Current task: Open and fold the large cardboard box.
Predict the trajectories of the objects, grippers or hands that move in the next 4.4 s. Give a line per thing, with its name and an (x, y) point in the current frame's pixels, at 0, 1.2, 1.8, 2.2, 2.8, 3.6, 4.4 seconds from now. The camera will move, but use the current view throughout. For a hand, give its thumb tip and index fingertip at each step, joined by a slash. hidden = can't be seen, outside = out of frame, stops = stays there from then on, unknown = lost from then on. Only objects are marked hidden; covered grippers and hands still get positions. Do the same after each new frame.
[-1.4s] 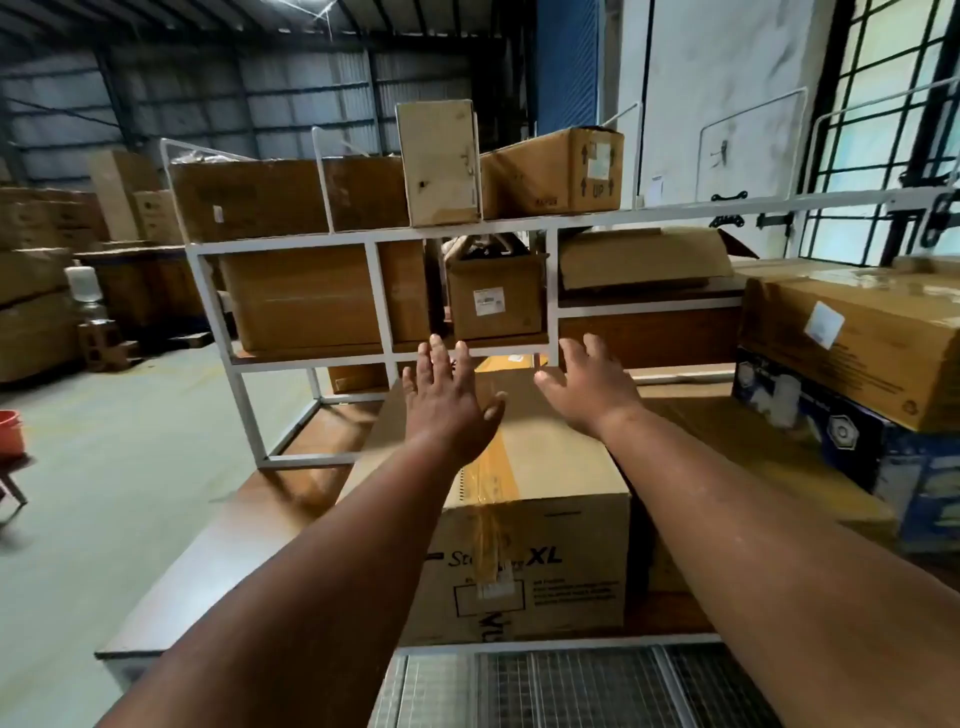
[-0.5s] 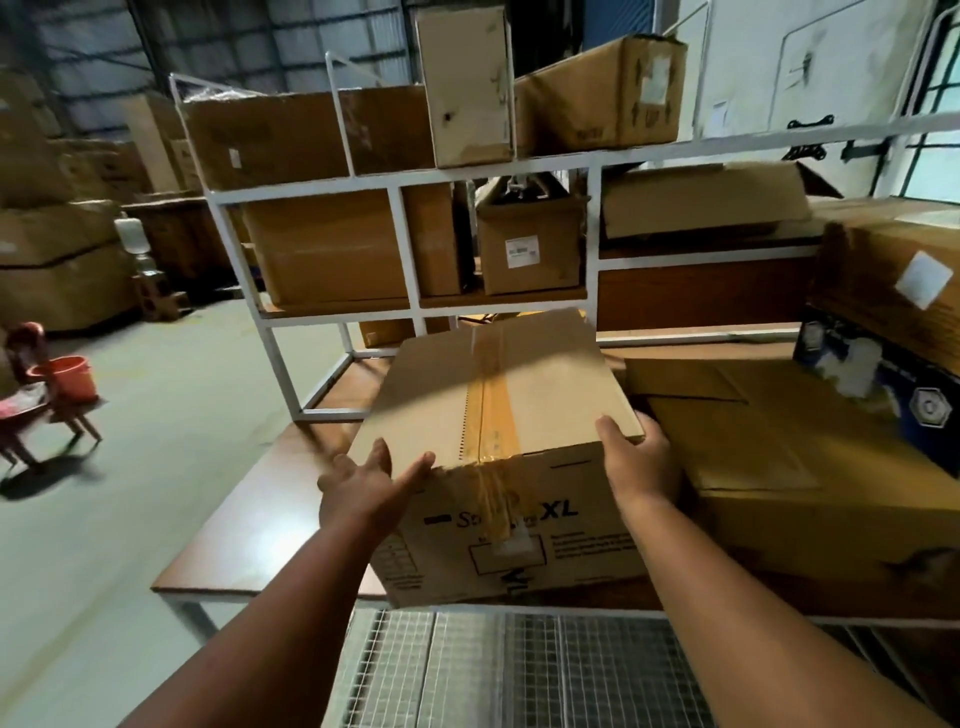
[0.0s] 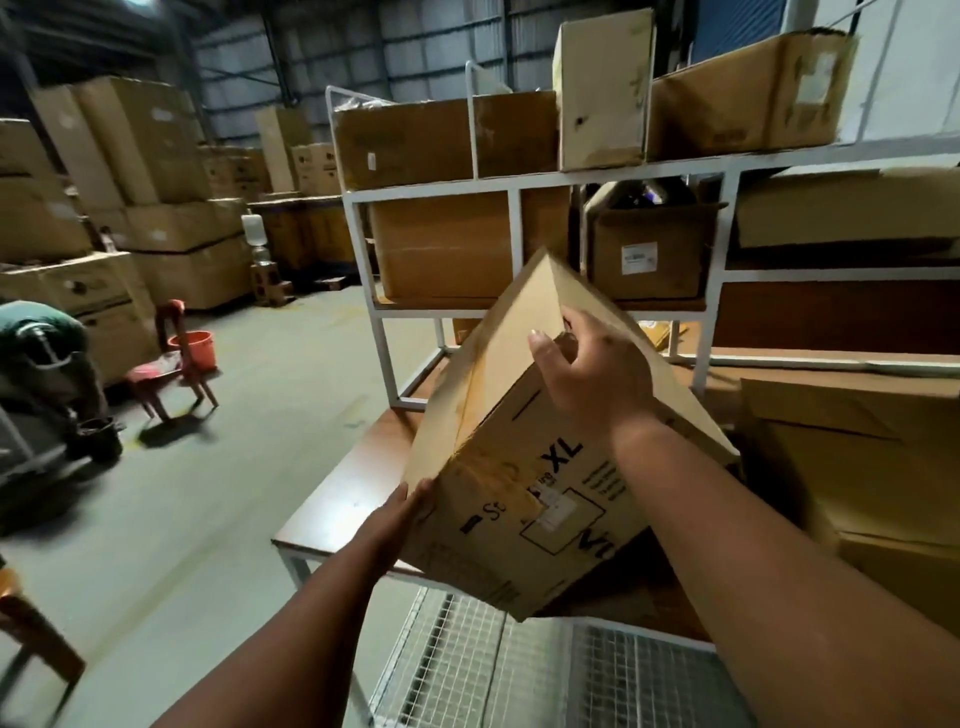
large XL cardboard box: (540, 443) (370, 435) (431, 490) (450, 475) (488, 489) (421, 441) (371, 437)
left hand: (433, 486)/(423, 498) (259, 415)/(275, 430) (297, 524)/(329, 532) (342, 492)/(339, 487) (487, 522)/(449, 465) (333, 415)/(316, 404) (303, 413)/(287, 414)
right hand: (538, 327)/(560, 313) (342, 359)/(396, 325) (299, 571)/(328, 549) (344, 684)/(356, 599) (578, 529)/(557, 474) (504, 427)/(546, 403) (470, 419)/(511, 405)

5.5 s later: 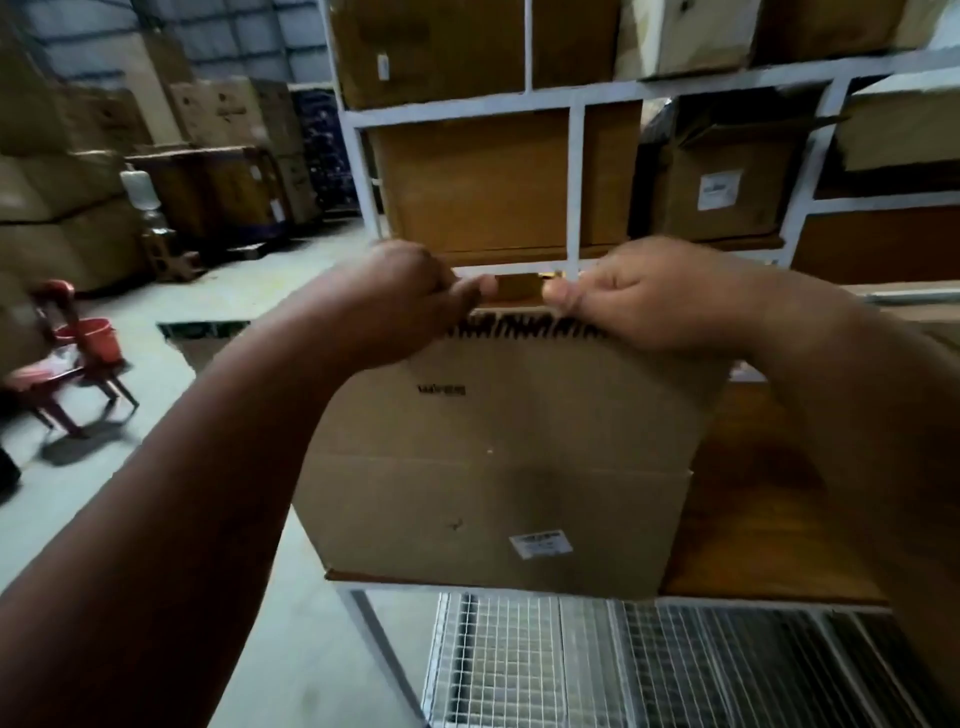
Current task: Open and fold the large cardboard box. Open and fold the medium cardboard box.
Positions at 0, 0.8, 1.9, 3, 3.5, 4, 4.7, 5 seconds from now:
large XL cardboard box: (495, 443) (488, 450) (496, 466) (523, 447) (484, 457) (610, 421) (737, 435) (737, 435)
medium Flipkart cardboard box: (892, 415) (892, 415) (892, 415) (892, 415) (892, 415) (892, 415) outside outside
left hand: (495, 291)/(451, 323) (519, 496)/(489, 483) (292, 459)/(288, 463) (761, 495)/(763, 439) (743, 490)/(739, 461) outside outside outside
right hand: (539, 287)/(573, 329) (550, 498)/(562, 472) (275, 474)/(279, 437) (762, 372)/(768, 371) (734, 416)/(712, 419) outside outside outside

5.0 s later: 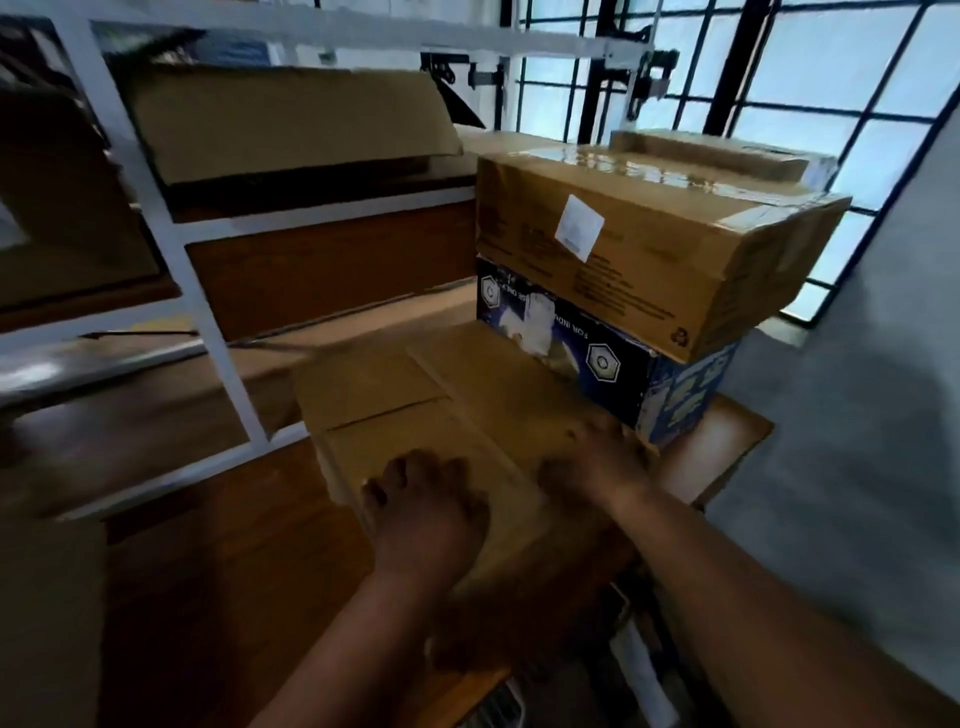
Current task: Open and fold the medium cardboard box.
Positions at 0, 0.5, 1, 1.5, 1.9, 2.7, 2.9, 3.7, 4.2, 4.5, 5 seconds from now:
medium Flipkart cardboard box: (473, 465) (486, 469) (555, 484) (531, 565) (502, 523) (466, 550) (445, 529) (412, 600) (396, 600) (469, 660) (495, 687)
left hand: (484, 495)/(461, 465) (445, 482)/(368, 468) (437, 571)/(394, 588) (454, 460)/(379, 475) (431, 514)/(417, 520) (379, 613)/(382, 632) (274, 534)/(221, 530) (259, 699)/outside (418, 644)/(348, 512) (424, 531)/(366, 491) outside/(474, 691)
right hand: (535, 464)/(568, 424) (543, 437)/(581, 410) (623, 374)/(610, 353) (519, 434)/(498, 419) (517, 408)/(526, 370) (442, 660)/(442, 552) (407, 641)/(422, 538) (460, 557)/(438, 493) (414, 605)/(380, 484) (397, 502)/(445, 478) (518, 676)/(486, 660)

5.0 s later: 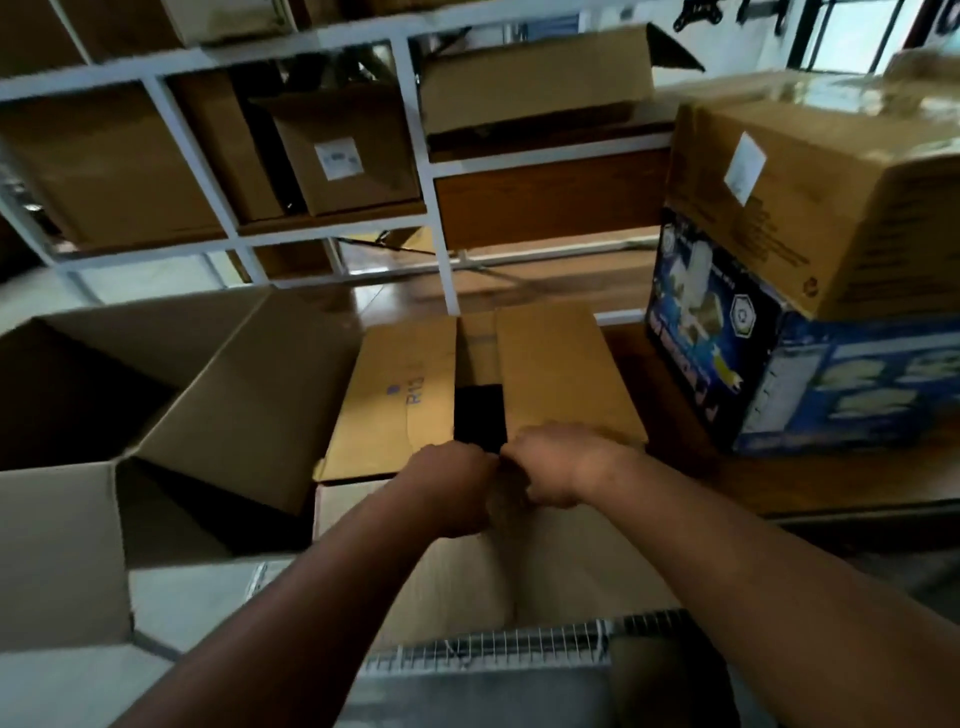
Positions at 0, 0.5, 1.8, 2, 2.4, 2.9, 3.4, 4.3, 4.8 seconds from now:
medium Flipkart cardboard box: (487, 450) (480, 432) (494, 417) (477, 417) (414, 429) (441, 425) (465, 393) (462, 399) (440, 406)
left hand: (488, 514)/(495, 478) (521, 449)/(504, 441) (392, 415)/(369, 393) (362, 426)/(338, 418) (281, 419)/(285, 399) (437, 485)/(429, 465) (465, 476)/(475, 449) (373, 500)/(371, 487) (332, 472)/(344, 455)
right hand: (526, 486)/(512, 471) (527, 438)/(526, 431) (397, 362)/(417, 374) (386, 328)/(396, 353) (277, 365)/(256, 410) (455, 382)/(455, 401) (458, 289)/(469, 269) (522, 489)/(547, 461) (555, 467)/(570, 460)

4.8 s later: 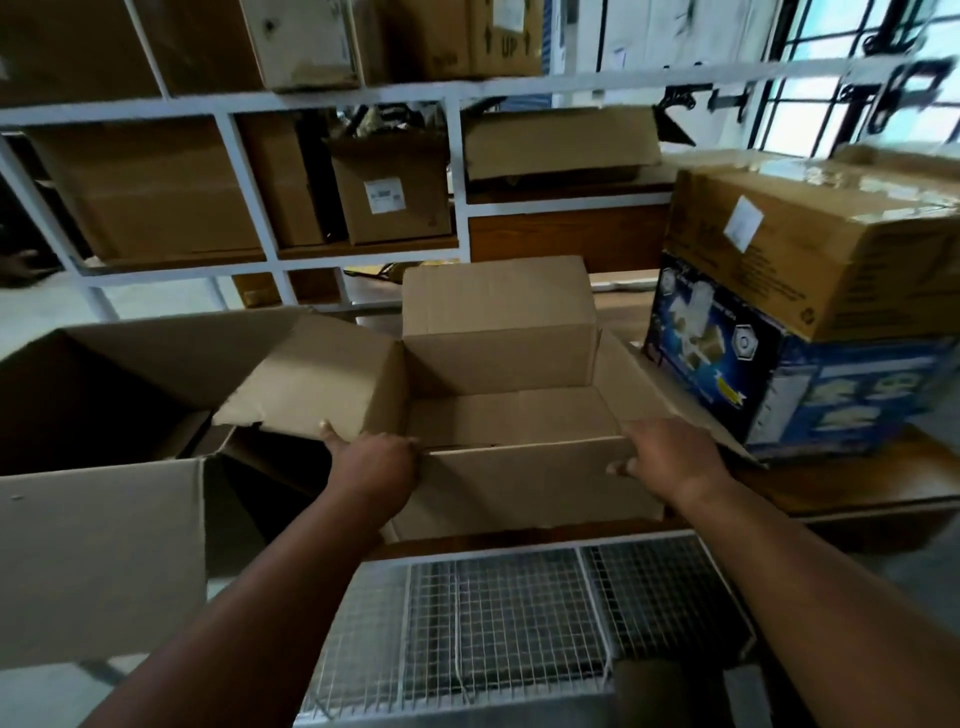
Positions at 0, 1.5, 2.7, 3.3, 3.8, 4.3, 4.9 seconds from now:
medium Flipkart cardboard box: (510, 413) (30, 196) outside (21, 407) (110, 439) (96, 442) (112, 442)
left hand: (410, 473)/(416, 459) outside outside outside outside (10, 475)/(30, 471) (53, 520)/(91, 522)
right hand: (612, 466)/(627, 458) (161, 223)/(235, 181) (57, 390)/(84, 384) (72, 429)/(156, 448) (190, 455)/(219, 434) (176, 427)/(184, 370) (195, 385)/(202, 372)

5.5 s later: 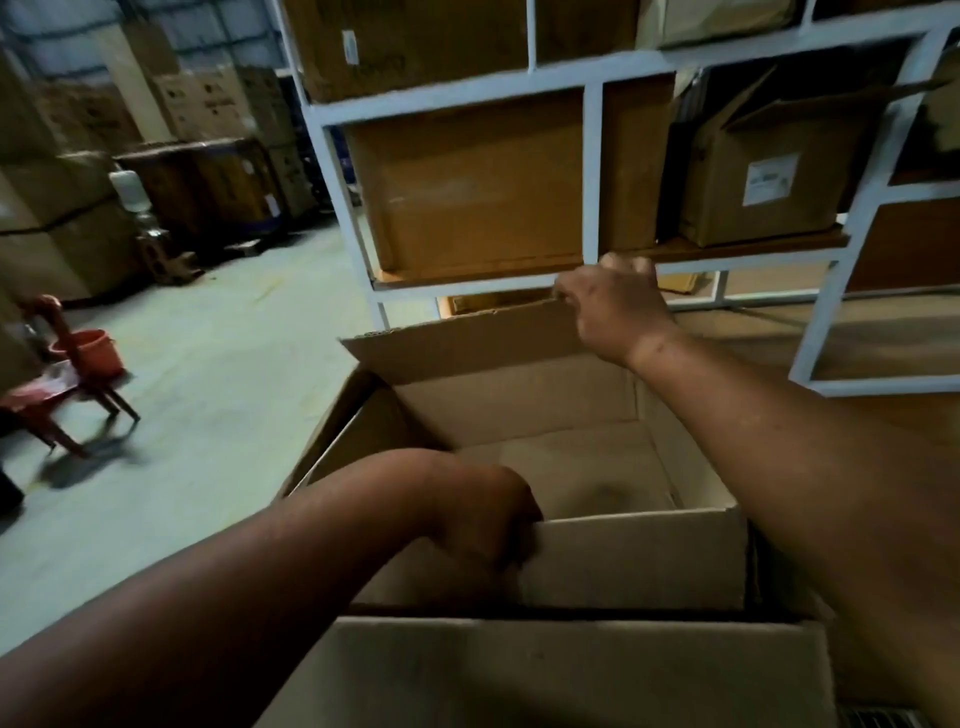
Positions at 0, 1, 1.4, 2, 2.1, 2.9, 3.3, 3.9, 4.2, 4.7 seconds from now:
medium Flipkart cardboard box: (540, 473) (499, 447) (503, 466) (509, 493) (510, 497) (515, 444) (488, 430) (573, 470) (579, 460) (582, 442)
left hand: (517, 558)/(535, 532) (479, 548)/(512, 529) unknown
right hand: (582, 295)/(562, 303) (502, 298)/(476, 233) unknown

